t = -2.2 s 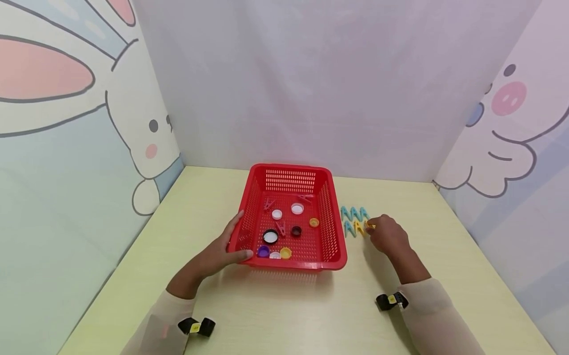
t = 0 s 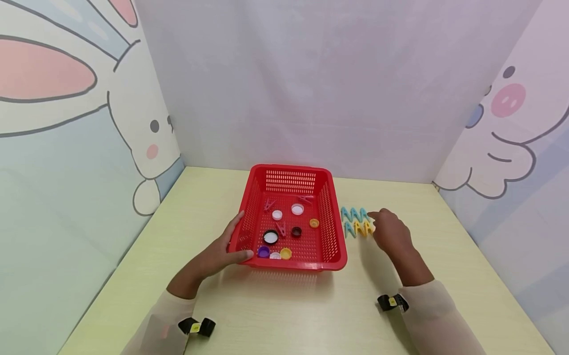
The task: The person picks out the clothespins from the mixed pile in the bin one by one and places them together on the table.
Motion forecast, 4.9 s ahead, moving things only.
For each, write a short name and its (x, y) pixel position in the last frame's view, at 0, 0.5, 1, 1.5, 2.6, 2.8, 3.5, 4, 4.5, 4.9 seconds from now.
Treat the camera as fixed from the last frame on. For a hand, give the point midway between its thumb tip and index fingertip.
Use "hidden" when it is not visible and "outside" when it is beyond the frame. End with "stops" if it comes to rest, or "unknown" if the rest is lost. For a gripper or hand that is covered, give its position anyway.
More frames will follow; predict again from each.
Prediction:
red clothespin: (280, 228) (280, 228) (280, 228) (280, 228) (280, 228) (280, 228) (281, 228) (280, 223) (285, 216) (291, 211)
right hand: (375, 225) (357, 216) (329, 219) (308, 227) (294, 239) (292, 237) (292, 242) (292, 240) (289, 231) (294, 225)

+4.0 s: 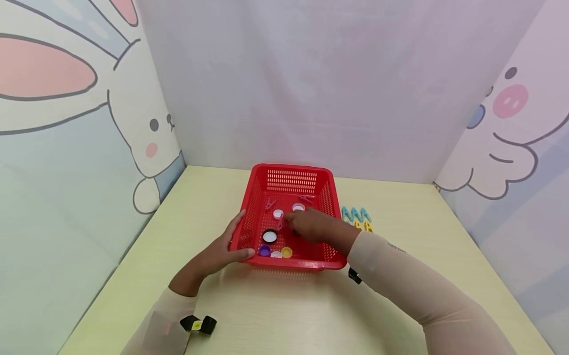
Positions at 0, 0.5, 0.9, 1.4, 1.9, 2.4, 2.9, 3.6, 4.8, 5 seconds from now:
red clothespin: (281, 223) (286, 216) (292, 212) (297, 207) (307, 202) (340, 198) (357, 214) (356, 230) (352, 241) (352, 242)
right hand: (293, 240) (290, 230) (295, 225) (300, 223) (310, 218) (341, 207) (356, 223) (352, 241) (349, 253) (350, 254)

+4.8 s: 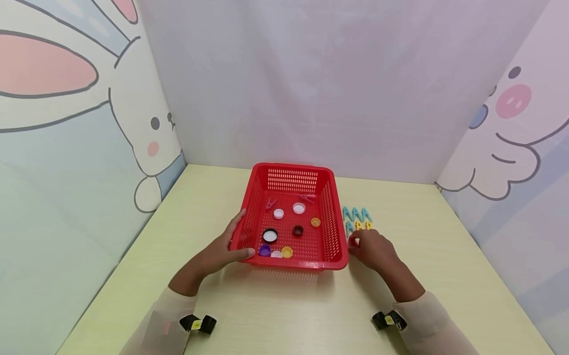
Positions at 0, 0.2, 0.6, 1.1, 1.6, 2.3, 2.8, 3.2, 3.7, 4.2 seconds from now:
right hand: (350, 253) (350, 254) (351, 253) (356, 242) (360, 228) (336, 209) (318, 210) (314, 208) (315, 209) (317, 216)

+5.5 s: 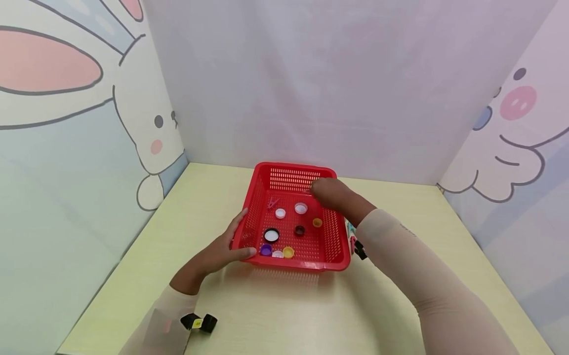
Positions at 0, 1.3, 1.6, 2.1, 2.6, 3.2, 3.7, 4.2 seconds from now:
red clothespin: (308, 191) (316, 186) (323, 184) (343, 192) (359, 205) (372, 218) (368, 236) (367, 242)
right hand: (312, 205) (319, 196) (326, 197) (344, 201) (360, 216) (371, 226) (366, 247) (366, 252)

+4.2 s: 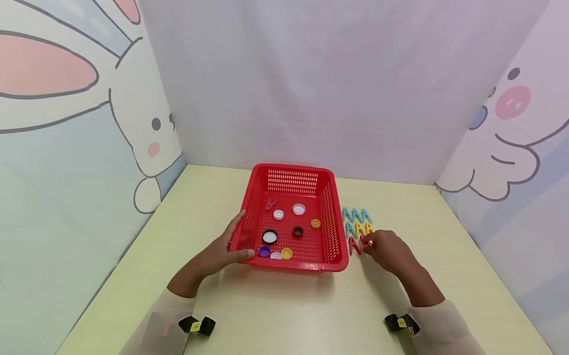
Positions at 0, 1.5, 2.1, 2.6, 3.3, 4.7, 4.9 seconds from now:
right hand: (364, 252) (368, 254) (372, 247) (367, 237) (341, 213) (308, 198) (301, 197)

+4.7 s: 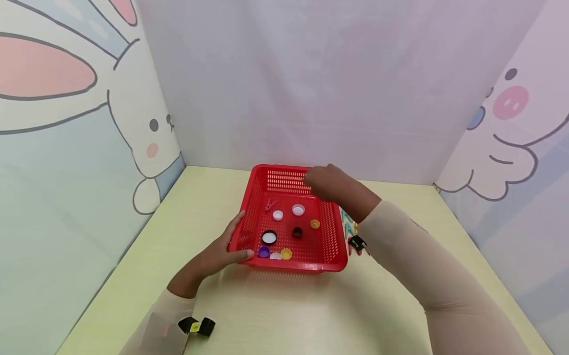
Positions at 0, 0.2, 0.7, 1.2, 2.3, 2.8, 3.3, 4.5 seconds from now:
red clothespin: (269, 205) (269, 205) (269, 205) (269, 205) (268, 205) (271, 199) (274, 196) (292, 178)
right hand: (307, 199) (300, 197) (286, 199) (278, 210) (274, 212) (269, 209) (271, 205) (289, 192)

